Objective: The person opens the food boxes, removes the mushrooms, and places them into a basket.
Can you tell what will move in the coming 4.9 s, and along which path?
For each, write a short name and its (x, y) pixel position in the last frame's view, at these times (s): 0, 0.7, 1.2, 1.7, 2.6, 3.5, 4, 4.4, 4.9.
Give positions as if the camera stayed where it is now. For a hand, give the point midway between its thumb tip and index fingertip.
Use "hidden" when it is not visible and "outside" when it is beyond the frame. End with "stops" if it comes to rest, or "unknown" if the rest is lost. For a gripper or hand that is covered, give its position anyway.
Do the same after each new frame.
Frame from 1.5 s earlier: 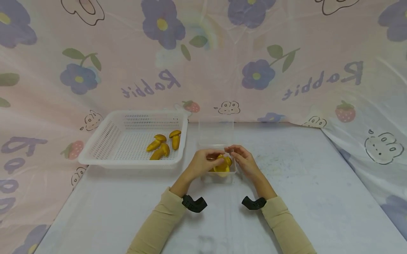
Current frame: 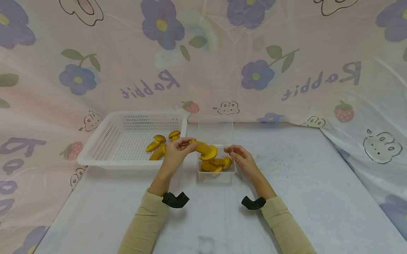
yellow-brown mushroom: (205, 150) (181, 143) (169, 143) (167, 151) (164, 157) stops
left hand: (197, 143) (170, 137) (159, 137) (158, 143) (158, 138) (186, 144) (197, 146) (206, 149) (219, 154)

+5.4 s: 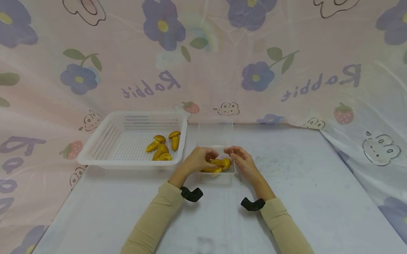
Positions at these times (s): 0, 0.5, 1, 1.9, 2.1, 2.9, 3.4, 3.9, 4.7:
yellow-brown mushroom: (221, 163) (221, 163) (221, 163) (219, 154) (220, 154) (190, 139) (162, 132) (151, 135) (140, 155)
left hand: (220, 162) (219, 163) (219, 161) (215, 154) (217, 154) (185, 143) (160, 136) (148, 138) (130, 138)

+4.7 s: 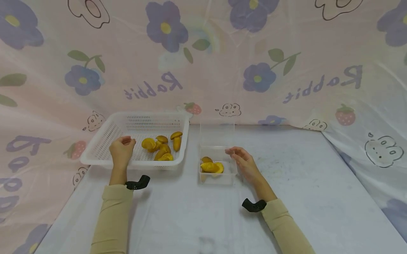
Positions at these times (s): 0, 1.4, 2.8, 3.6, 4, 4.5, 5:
left hand: (132, 138) (149, 132) (206, 148) (222, 155) (221, 163) (220, 169) (217, 173)

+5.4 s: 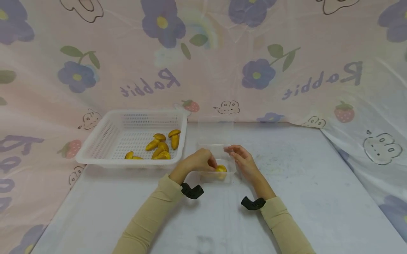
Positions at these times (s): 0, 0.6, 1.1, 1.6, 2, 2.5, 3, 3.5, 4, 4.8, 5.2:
yellow-brown mushroom: (219, 170) (219, 163) (220, 159) (219, 154) (212, 148) (202, 141) (189, 132) (177, 124) (158, 117) (121, 144) (121, 144)
left hand: (217, 171) (221, 159) (219, 156) (217, 152) (209, 145) (199, 139) (186, 130) (173, 122) (155, 114) (142, 120) (143, 120)

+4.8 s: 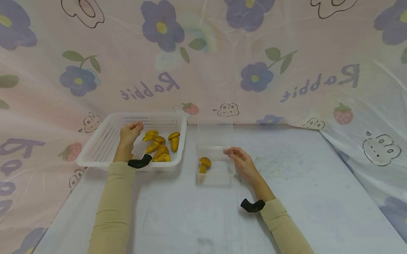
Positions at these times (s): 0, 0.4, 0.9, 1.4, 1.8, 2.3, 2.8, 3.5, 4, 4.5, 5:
yellow-brown mushroom: (204, 165) (204, 165) (204, 165) (204, 165) (204, 165) (204, 165) (204, 165) (210, 166) (213, 167) stops
left hand: (142, 123) (143, 122) (145, 118) (158, 119) (172, 125) (188, 134) (203, 144) (222, 158) (226, 160) stops

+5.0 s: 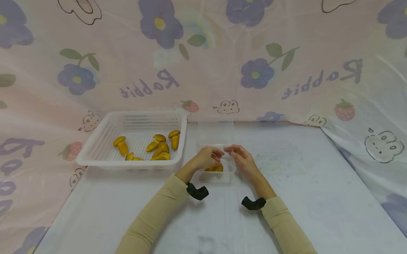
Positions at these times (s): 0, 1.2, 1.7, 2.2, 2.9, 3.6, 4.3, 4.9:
yellow-brown mushroom: (215, 167) (219, 166) (219, 163) (216, 160) (204, 149) (187, 134) (173, 128) (156, 125)
left hand: (223, 160) (226, 164) (225, 160) (220, 152) (204, 138) (186, 123) (171, 116) (151, 113)

